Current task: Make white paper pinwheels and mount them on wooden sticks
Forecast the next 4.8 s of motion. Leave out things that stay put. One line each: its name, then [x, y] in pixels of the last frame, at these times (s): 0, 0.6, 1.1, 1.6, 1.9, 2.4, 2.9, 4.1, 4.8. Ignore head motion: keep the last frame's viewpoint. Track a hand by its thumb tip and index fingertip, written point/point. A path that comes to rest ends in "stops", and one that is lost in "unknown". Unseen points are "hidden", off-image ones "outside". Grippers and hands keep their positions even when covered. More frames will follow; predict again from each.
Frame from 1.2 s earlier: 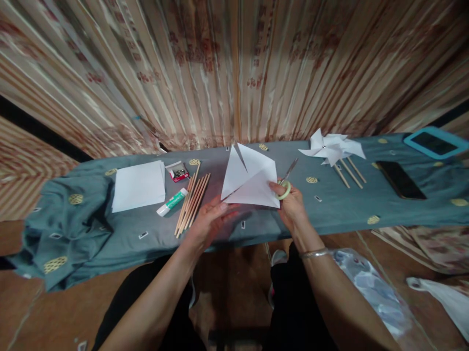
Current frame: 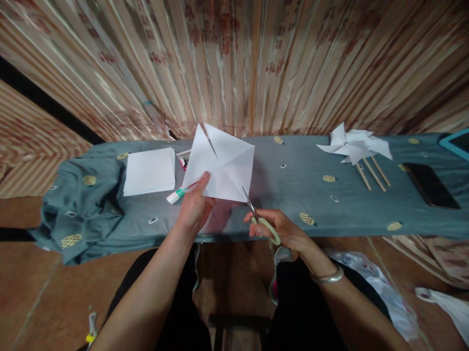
white paper square with diagonal slits: [221, 166] [221, 167] [220, 167] [217, 167] [216, 167] [224, 172] [224, 172] [229, 176] [230, 175]
left hand: [211, 172]/[214, 167] [212, 174]/[214, 168] [209, 173]/[212, 168] [206, 173]/[212, 171] [206, 173]/[209, 170] [215, 178]/[217, 176] [213, 178]/[215, 174] [219, 182]/[219, 179] [220, 183]/[220, 180]

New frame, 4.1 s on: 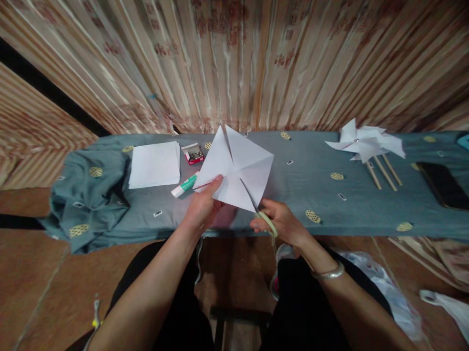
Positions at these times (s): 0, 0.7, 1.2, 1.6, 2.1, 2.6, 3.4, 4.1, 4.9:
white paper square with diagonal slits: [235, 170] [236, 169] [228, 163] [249, 187] [275, 183] [259, 174] [232, 160] stops
scissors with light green handles: [259, 213] [259, 212] [263, 217] [320, 188] [315, 184] [294, 178] [263, 213] stops
left hand: [225, 176]/[224, 173] [225, 177]/[226, 174] [217, 169]/[219, 163] [235, 185]/[233, 180] [245, 177]/[258, 182] [261, 185]/[253, 176] [232, 176]/[228, 182] [235, 177]/[231, 183] [234, 176]/[232, 178]
right hand: [246, 227]/[248, 212] [246, 226]/[249, 214] [255, 234]/[251, 222] [300, 195]/[300, 184] [294, 190]/[296, 182] [278, 181]/[280, 175] [252, 223]/[253, 223] [253, 221]/[252, 220] [253, 224]/[252, 219]

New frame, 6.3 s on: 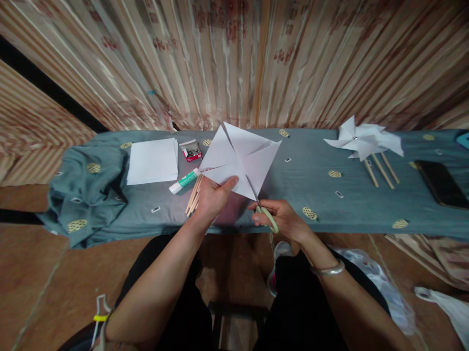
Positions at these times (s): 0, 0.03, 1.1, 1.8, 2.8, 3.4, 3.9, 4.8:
white paper square with diagonal slits: [240, 161] [240, 161] [240, 164] [241, 167] [241, 169] [256, 184] stops
scissors with light green handles: [261, 207] [261, 207] [261, 206] [261, 205] [262, 210] [314, 186] [317, 180] [316, 185]
left hand: [237, 177]/[233, 172] [237, 177]/[233, 172] [241, 181]/[234, 168] [242, 183]/[236, 169] [243, 184]/[237, 177] [264, 197]/[255, 191] [247, 194]/[246, 175] [262, 207]/[262, 192]
right hand: [250, 218]/[249, 212] [250, 218]/[249, 212] [248, 219]/[249, 213] [248, 217]/[249, 214] [250, 223]/[252, 218] [309, 197]/[319, 182] [314, 189]/[327, 176] [265, 176]/[274, 160]

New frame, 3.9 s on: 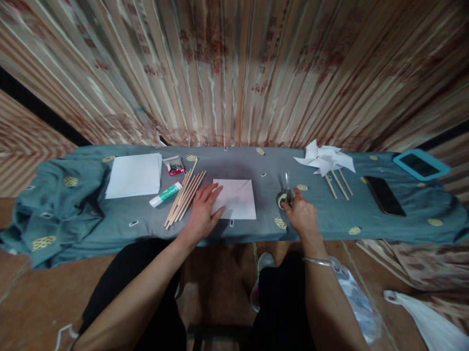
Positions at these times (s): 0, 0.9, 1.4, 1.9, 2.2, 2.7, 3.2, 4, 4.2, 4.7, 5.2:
green and white glue stick: [166, 194] [166, 194] [166, 194] [166, 194] [166, 194] [168, 195] [213, 211] [252, 188] [250, 187] [247, 188] [245, 189]
white glue stick cap: [155, 202] [155, 202] [155, 202] [155, 202] [155, 202] [175, 210] [201, 220] [202, 202] stops
left hand: [225, 208]/[224, 190] [240, 219]/[240, 205] [240, 220]/[240, 205] [241, 221]/[242, 205] [209, 201]/[209, 183] [163, 202]/[164, 193] [210, 220]/[215, 211] [206, 202]/[210, 193] [216, 203]/[222, 195] [237, 217]/[239, 201] [237, 218]/[239, 201]
right hand: [285, 202]/[295, 190] [243, 190]/[251, 176] [250, 182]/[252, 176] [256, 178]/[256, 174] [233, 177]/[235, 172] [206, 203]/[206, 197] [207, 213]/[209, 206] [249, 185]/[250, 188] [247, 184]/[248, 188] [239, 189]/[242, 188] [235, 193]/[240, 192]

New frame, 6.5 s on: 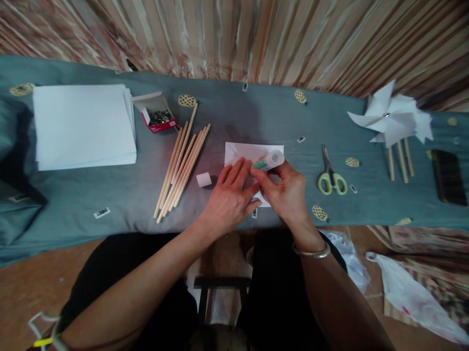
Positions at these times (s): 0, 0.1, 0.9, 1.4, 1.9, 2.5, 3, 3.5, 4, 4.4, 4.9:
green and white glue stick: [267, 163] [266, 163] [269, 169] [273, 169] [274, 169] [275, 168] [273, 165] [294, 159] [300, 169] [286, 177] [254, 187]
white glue stick cap: [204, 179] [204, 179] [204, 179] [204, 179] [204, 179] [204, 179] [204, 179] [204, 179] [204, 178] [213, 187] [215, 197]
left hand: [259, 202]/[259, 185] [259, 202]/[258, 186] [258, 203]/[259, 186] [259, 203]/[260, 187] [259, 203]/[261, 186] [258, 204]/[262, 185] [259, 203]/[261, 186] [259, 203]/[263, 185] [209, 188]/[210, 168] [220, 200]/[214, 180] [226, 210]/[222, 190]
right hand: [253, 171]/[259, 169] [253, 172]/[258, 169] [255, 177]/[257, 172] [258, 178]/[261, 173] [260, 177]/[263, 172] [262, 175]/[265, 170] [259, 173]/[263, 168] [285, 161]/[278, 162] [302, 170]/[291, 167] [295, 175]/[276, 169] [256, 201]/[255, 184]

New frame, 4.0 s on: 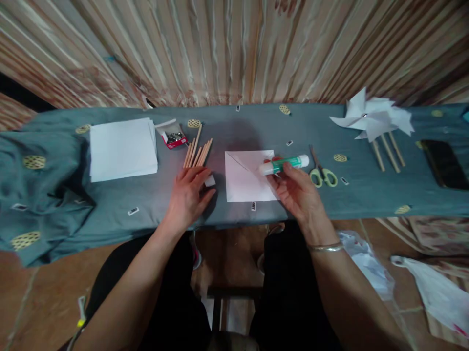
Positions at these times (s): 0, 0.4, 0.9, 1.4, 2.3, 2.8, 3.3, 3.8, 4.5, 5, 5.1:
green and white glue stick: [284, 165] [270, 170] [246, 180] [240, 184] [167, 181] [164, 178] stops
white glue stick cap: [210, 180] [216, 184] [218, 191] [216, 194] [152, 190] [149, 186] stops
left hand: [214, 187]/[214, 171] [222, 192]/[217, 178] [226, 199]/[223, 185] [223, 200]/[223, 187] [161, 191]/[158, 185] [246, 213]/[250, 199] [246, 205]/[250, 199] [245, 204]/[256, 190] [246, 207]/[255, 198] stops
right hand: [283, 164]/[276, 163] [273, 166]/[262, 165] [244, 185]/[245, 176] [236, 189]/[239, 183] [274, 195]/[268, 182] [264, 207]/[262, 192] [266, 210]/[263, 188] [256, 188]/[255, 185] [254, 189]/[253, 183] [254, 188]/[247, 184] [254, 189]/[245, 184]

